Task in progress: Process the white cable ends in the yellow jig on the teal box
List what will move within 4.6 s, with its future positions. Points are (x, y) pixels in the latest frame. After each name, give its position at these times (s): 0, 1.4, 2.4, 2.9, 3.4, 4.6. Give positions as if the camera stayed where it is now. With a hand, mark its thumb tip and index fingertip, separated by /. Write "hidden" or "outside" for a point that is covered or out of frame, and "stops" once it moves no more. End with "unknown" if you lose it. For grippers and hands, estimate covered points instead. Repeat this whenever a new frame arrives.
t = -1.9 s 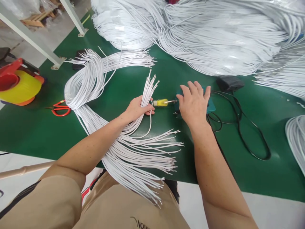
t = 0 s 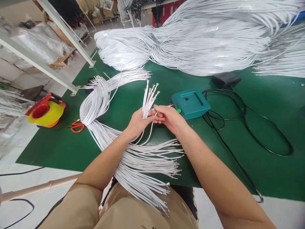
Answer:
bunch of white cables: (146, 109) (144, 107) (138, 110) (140, 110) stops
left hand: (156, 117)/(149, 115) (154, 114)/(151, 107) (149, 114)/(147, 107) (149, 113)/(148, 109) (153, 115)/(149, 112) (153, 115)/(150, 106)
right hand: (154, 104)/(158, 114) (164, 109)/(162, 109) (162, 107)/(160, 102) (143, 134)/(147, 139) (151, 107)/(153, 111) (151, 107)/(151, 110)

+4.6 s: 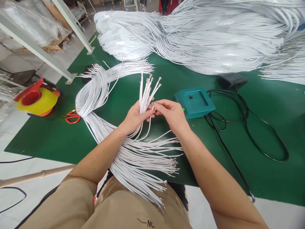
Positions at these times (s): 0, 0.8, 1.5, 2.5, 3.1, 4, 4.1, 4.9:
left hand: (155, 111)/(153, 101) (153, 112)/(152, 105) (152, 112)/(150, 105) (155, 116)/(153, 111) (154, 112)/(146, 108) (154, 111)/(149, 104) (154, 111)/(152, 102) (153, 110)/(153, 104)
right hand: (154, 103)/(154, 106) (168, 105)/(163, 107) (176, 97)/(179, 88) (152, 107)/(153, 109) (152, 105)/(156, 110) (151, 105)/(151, 106) (152, 106)/(152, 108) (168, 105)/(164, 104)

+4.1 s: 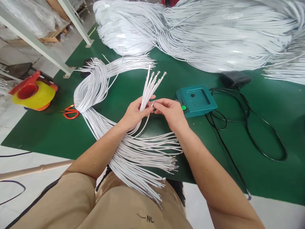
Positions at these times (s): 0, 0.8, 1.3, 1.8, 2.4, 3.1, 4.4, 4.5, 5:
left hand: (155, 108)/(154, 99) (154, 107)/(154, 101) (154, 108)/(154, 103) (151, 107)/(149, 101) (150, 103)/(150, 104) (156, 111)/(149, 107) (155, 110)/(148, 108) (154, 109)/(148, 107) (155, 109)/(156, 97)
right hand: (153, 103)/(153, 105) (169, 103)/(165, 101) (169, 100)/(166, 98) (163, 101)/(163, 96) (145, 120)/(150, 126) (156, 99)/(156, 103) (159, 94)/(156, 105) (160, 95)/(155, 103) (157, 101)/(156, 106)

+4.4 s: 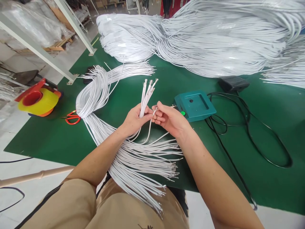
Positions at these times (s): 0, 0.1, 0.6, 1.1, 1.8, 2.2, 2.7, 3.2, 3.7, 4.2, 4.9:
left hand: (154, 115)/(147, 113) (153, 114)/(147, 113) (154, 115)/(155, 103) (153, 114)/(152, 105) (155, 115)/(154, 106) (155, 116)/(153, 108) (154, 115)/(154, 105) (153, 115)/(153, 105) (153, 117)/(152, 110) (152, 116)/(150, 109) (148, 108)/(149, 105)
right hand: (157, 101)/(155, 111) (158, 102)/(153, 109) (156, 107)/(155, 112) (162, 107)/(160, 105) (159, 103)/(154, 105) (157, 104)/(154, 107) (159, 107)/(156, 110) (165, 107)/(162, 109) (169, 107)/(164, 110) (176, 101)/(178, 92) (144, 134)/(148, 139)

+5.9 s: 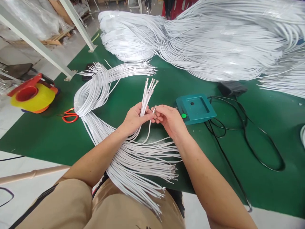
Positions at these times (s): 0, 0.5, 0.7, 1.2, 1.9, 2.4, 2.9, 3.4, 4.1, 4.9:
left hand: (156, 115)/(147, 111) (157, 116)/(149, 113) (156, 115)/(152, 108) (153, 114)/(154, 106) (155, 118)/(153, 111) (153, 117)/(151, 110) (151, 110)/(151, 109) (155, 117)/(152, 113) (157, 117)/(149, 115) (155, 116)/(156, 109)
right hand: (156, 105)/(157, 112) (159, 103)/(160, 114) (157, 104)/(156, 110) (161, 109)/(160, 109) (168, 110)/(163, 110) (176, 103)/(179, 93) (141, 139)/(146, 143) (156, 107)/(157, 111) (156, 102)/(155, 114) (156, 112)/(156, 114)

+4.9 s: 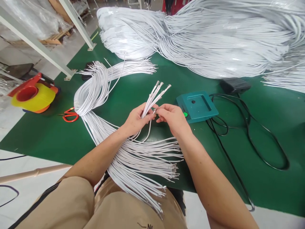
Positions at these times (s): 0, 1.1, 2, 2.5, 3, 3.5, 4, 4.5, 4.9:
single white cable: hidden hidden hidden (157, 113) (150, 125) stops
left hand: (156, 114)/(156, 108) (155, 115)/(153, 109) (151, 113)/(150, 109) (156, 121)/(151, 115) (156, 116)/(149, 114) (157, 116)/(149, 115) (158, 117)/(149, 115) (156, 116)/(150, 113) (156, 116)/(156, 104)
right hand: (156, 110)/(157, 113) (170, 108)/(165, 111) (144, 128)/(145, 130) (164, 100)/(164, 104) (155, 105)/(156, 108) (159, 101)/(158, 110) (162, 100)/(157, 108) (158, 105)/(155, 106) (157, 108)/(155, 108)

